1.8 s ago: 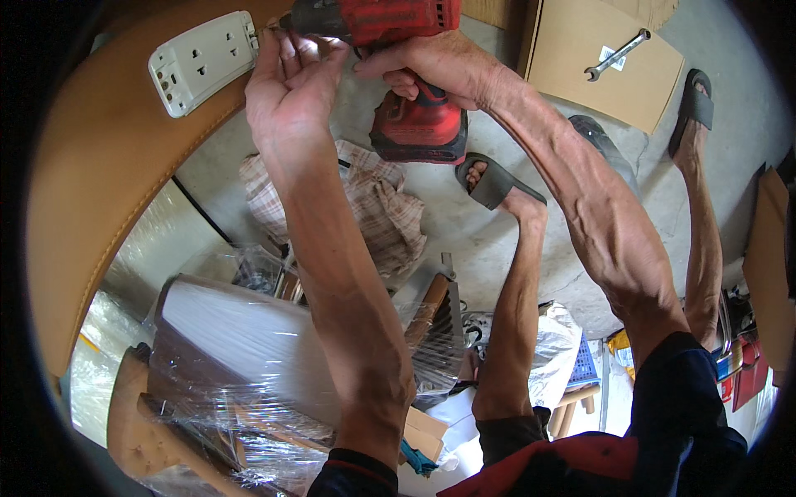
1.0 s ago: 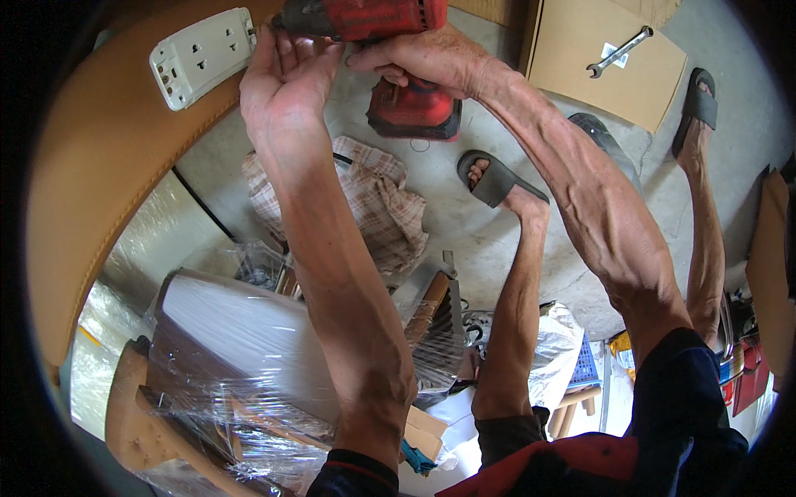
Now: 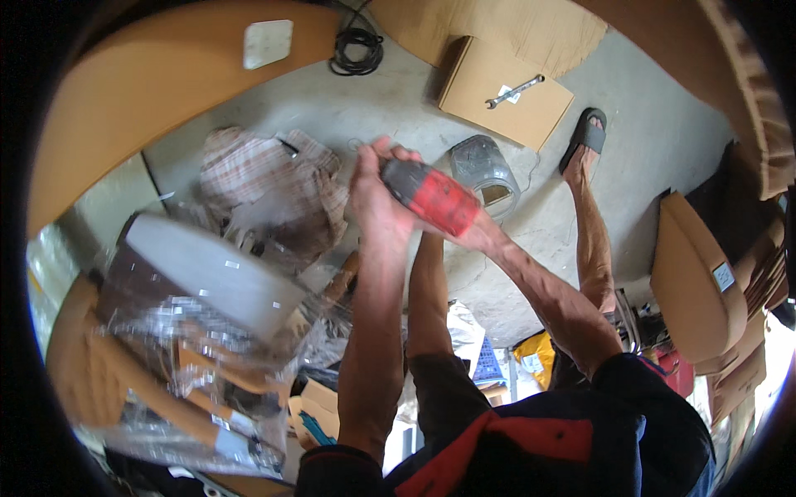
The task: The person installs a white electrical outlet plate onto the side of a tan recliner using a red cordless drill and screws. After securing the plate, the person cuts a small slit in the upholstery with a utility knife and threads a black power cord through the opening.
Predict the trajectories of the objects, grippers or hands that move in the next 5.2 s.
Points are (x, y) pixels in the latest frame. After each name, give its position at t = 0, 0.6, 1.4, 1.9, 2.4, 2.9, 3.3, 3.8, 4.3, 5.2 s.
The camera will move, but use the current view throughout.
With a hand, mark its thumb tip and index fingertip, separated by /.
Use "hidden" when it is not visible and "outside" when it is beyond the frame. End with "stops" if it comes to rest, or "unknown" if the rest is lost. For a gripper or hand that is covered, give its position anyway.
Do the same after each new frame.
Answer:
red cordless drill: (432, 199) (689, 296) hidden hidden hidden hidden hidden hidden hidden hidden
left hand: (357, 148)/(386, 141) (740, 276)/(733, 251) outside unknown
right hand: (418, 218)/(416, 182) (705, 345)/(728, 290) unknown

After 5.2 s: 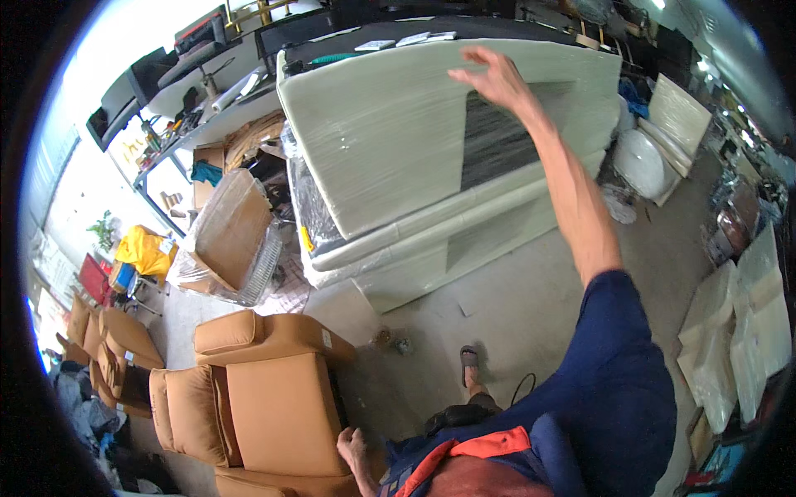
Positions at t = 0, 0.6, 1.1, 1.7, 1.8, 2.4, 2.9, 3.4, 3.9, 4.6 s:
white socket cover plate: (440, 36) (412, 37) (421, 12) (322, 207) (303, 243) (258, 406) (311, 397) (330, 377) (308, 353) (312, 352)
second white socket cover plate: hidden hidden hidden (301, 244) (285, 272) (241, 414) (296, 407) (260, 412) (277, 423) (277, 423)
white rectangular outlet frame: hidden hidden hidden (321, 248) (303, 277) (293, 418) (335, 423) (280, 425) (272, 434) (272, 434)
left hand: (355, 429)/(351, 424) (384, 36)/(370, 29) (380, 31)/(360, 31) (299, 256)/(299, 232) (282, 287)/(288, 256) (251, 427)/(251, 399) (292, 412)/(307, 397) (266, 415)/(272, 412) (261, 439)/(245, 423) (305, 349)/(310, 339)
right hand: (455, 79)/(466, 57) (424, 39)/(420, 32) (436, 17)/(437, 13) (346, 230)/(343, 209) (329, 264)/(323, 243) (273, 402)/(263, 386) (331, 409)/(308, 385) (335, 391)/(331, 362) (320, 357)/(311, 339) (313, 363)/(312, 341)

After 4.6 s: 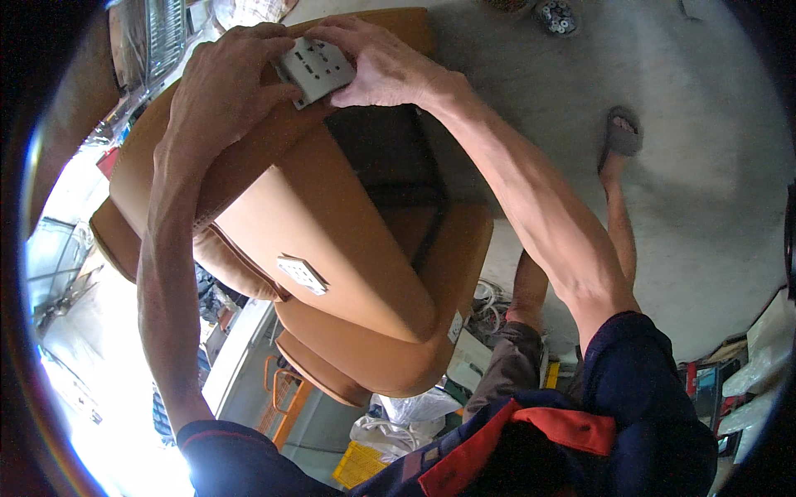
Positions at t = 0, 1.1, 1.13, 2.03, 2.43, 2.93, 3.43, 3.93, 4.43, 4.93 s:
white socket cover plate: (315, 70) (304, 76) (302, 79) (316, 69) (326, 55) (326, 55) (326, 55) hidden hidden hidden
second white socket cover plate: (300, 271) (300, 271) (300, 271) (300, 271) (300, 271) (300, 271) (300, 271) (300, 271) (307, 286) (474, 349)
left hand: (282, 82)/(289, 40) (280, 95)/(284, 47) (280, 98)/(282, 50) (280, 56)/(287, 33) (141, 28)/(132, 31) unknown
right hand: (332, 93)/(306, 35) (312, 76)/(300, 45) (308, 73)/(298, 43) outside outside outside/(401, 9) outside (386, 153)/(397, 143) (323, 292)/(300, 274) (489, 362)/(487, 347)

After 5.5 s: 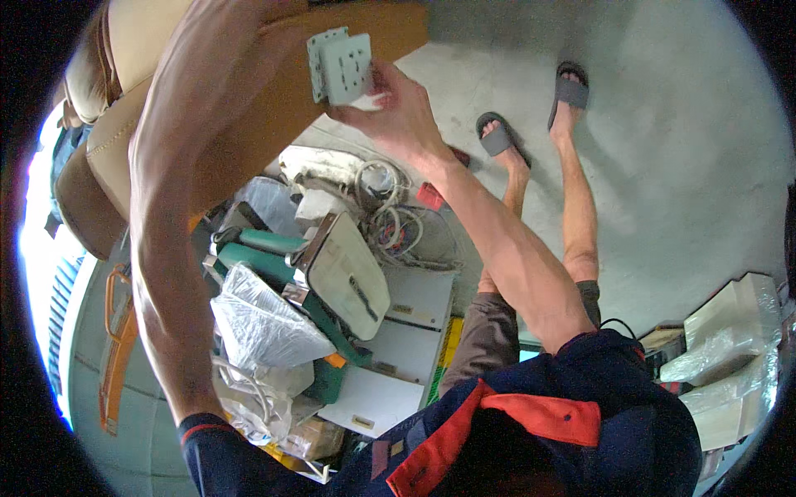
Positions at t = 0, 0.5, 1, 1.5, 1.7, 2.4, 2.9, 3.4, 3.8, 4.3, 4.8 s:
second white socket cover plate: (347, 68) (322, 64) (320, 69) (320, 70) (315, 71) (327, 72) (327, 72) hidden hidden hidden hidden
left hand: (289, 23)/outside (294, 53)/(302, 27) (282, 54)/(299, 33) (286, 55)/(298, 35) (294, 51)/(302, 33) (136, 28)/(136, 9) (146, 89)/(137, 86) (197, 33)/(181, 25) (120, 236)/(113, 219) (116, 352)/(105, 344) (142, 470)/(142, 469)
right hand: (330, 117)/(354, 67) (304, 114)/(325, 74) (349, 51)/(351, 61) outside (381, 17)/(387, 27) outside (389, 50)/(401, 60) unknown

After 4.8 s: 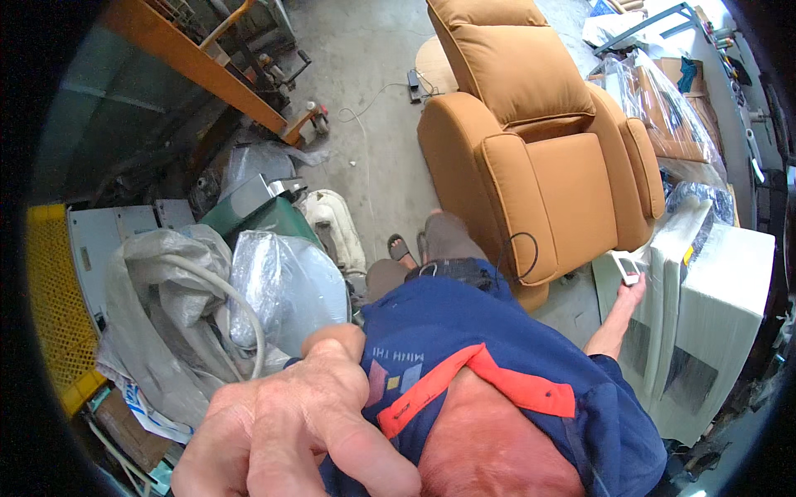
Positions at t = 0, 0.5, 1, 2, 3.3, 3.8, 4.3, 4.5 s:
white rectangular outlet frame: (626, 267) (553, 77) outside outside (517, 11) (530, 18) (524, 20) (523, 20)
round black wired controller with blue buttons: hidden hidden hidden hidden (447, 70) (483, 63) stops
left hand: outside (359, 0)/outside outside outside (512, 4)/(512, 16) (519, 15)/(520, 26) (512, 19)/(514, 29) (512, 18)/(513, 29)
right hand: (645, 273)/(639, 272) (575, 92)/(572, 88) outside outside (445, 65)/(447, 74) (484, 62)/(480, 63) stops

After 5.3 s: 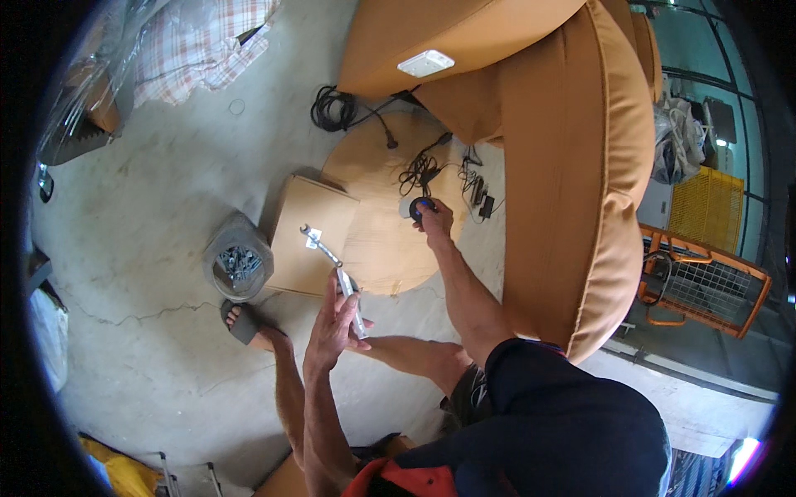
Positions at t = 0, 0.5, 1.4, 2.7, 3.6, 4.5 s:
white rectangular outlet frame: (351, 302) (350, 221) (359, 127) (401, 110) (414, 66) (425, 62)
round black wired controller with blue buttons: (422, 209) (388, 192) (358, 171) (366, 171) (365, 173) (365, 184)
left hand: (359, 299)/(337, 274) (368, 229)/(342, 169) (352, 111)/(347, 106) (396, 129)/(409, 90) (420, 89)/(398, 59) (432, 72)/(414, 59)
right hand: (419, 204)/(422, 200) (387, 187)/(391, 185) (359, 170)/(365, 167) (365, 172)/(369, 169) (361, 173)/(367, 170) (367, 176)/(375, 178)

